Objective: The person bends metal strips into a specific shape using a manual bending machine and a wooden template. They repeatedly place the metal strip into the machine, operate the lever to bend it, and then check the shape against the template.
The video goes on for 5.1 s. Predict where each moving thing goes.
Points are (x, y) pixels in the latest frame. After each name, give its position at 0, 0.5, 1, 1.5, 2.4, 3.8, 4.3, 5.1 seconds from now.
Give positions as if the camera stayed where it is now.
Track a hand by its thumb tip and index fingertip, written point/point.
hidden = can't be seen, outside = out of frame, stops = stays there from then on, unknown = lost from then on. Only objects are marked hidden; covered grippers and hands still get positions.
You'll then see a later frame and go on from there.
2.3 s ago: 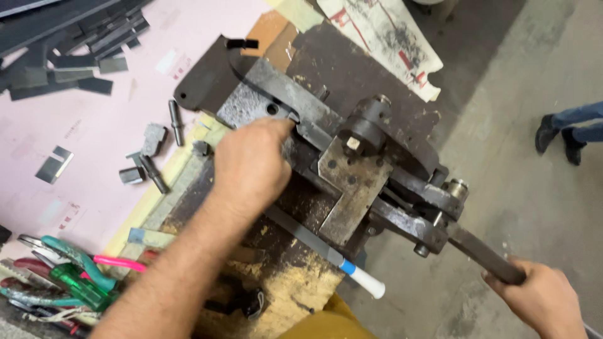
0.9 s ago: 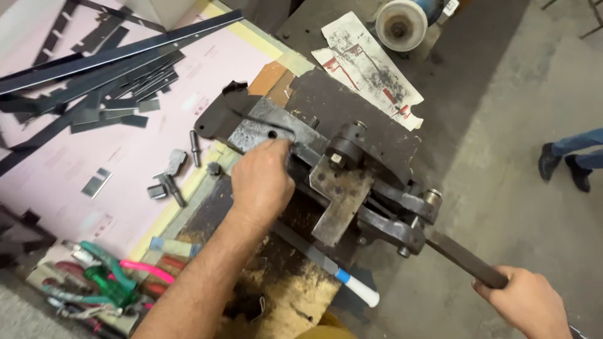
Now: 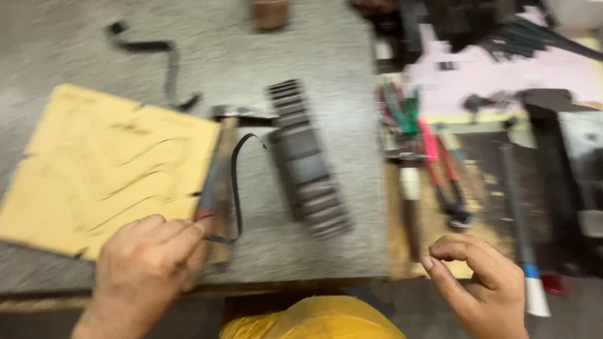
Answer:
bent dark steel strip: (236, 198) (110, 234) (122, 198) (116, 196) (121, 200) (84, 137) (306, 165) (343, 159)
hammer with wooden handle: (227, 143) (227, 143) (227, 143) (227, 143) (227, 143) (250, 161) (310, 304) (407, 266)
left hand: (199, 239)/(208, 230) (86, 230)/(95, 215) (96, 195)/(96, 181) (89, 191)/(94, 176) (98, 188)/(93, 178) (60, 161)/(66, 151) (286, 174)/(286, 166) (325, 170)/(325, 161)
right hand: (427, 258)/(436, 252) (183, 213)/(193, 193) (182, 167)/(189, 167) (190, 168)/(195, 167) (195, 170)/(198, 169) (233, 215)/(248, 187) (327, 336)/(318, 313) (392, 298)/(412, 273)

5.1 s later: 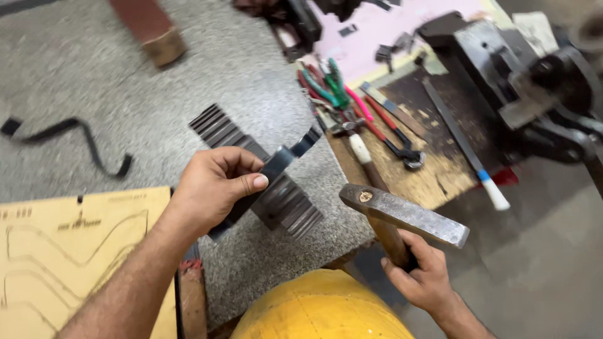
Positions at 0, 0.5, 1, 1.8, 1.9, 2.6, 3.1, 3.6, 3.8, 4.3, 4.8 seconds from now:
bent dark steel strip: (277, 164) (568, 142) (555, 203) (553, 208) (551, 209) (549, 206) (575, 147) (249, 320) outside (113, 312) (115, 304)
hammer with wooden handle: (388, 226) (504, 283) (580, 276) (577, 243) (595, 248) (594, 244) (478, 231) (367, 218) (369, 190) (332, 213) (279, 247)
left hand: (265, 182)/(262, 173) (536, 171)/(526, 161) (566, 198)/(554, 199) (566, 205)/(555, 205) (563, 204)/(553, 204) (560, 203)/(550, 203) (567, 187)/(556, 175) unknown
right hand: (385, 262)/(392, 232) (479, 301)/(502, 286) (564, 304)/(580, 296) (579, 282)/outside (594, 280)/outside (590, 280)/outside (548, 279)/(576, 243) (400, 268)/(386, 219) (379, 237)/(376, 202) (257, 251)/(255, 238) (170, 244)/(175, 238)

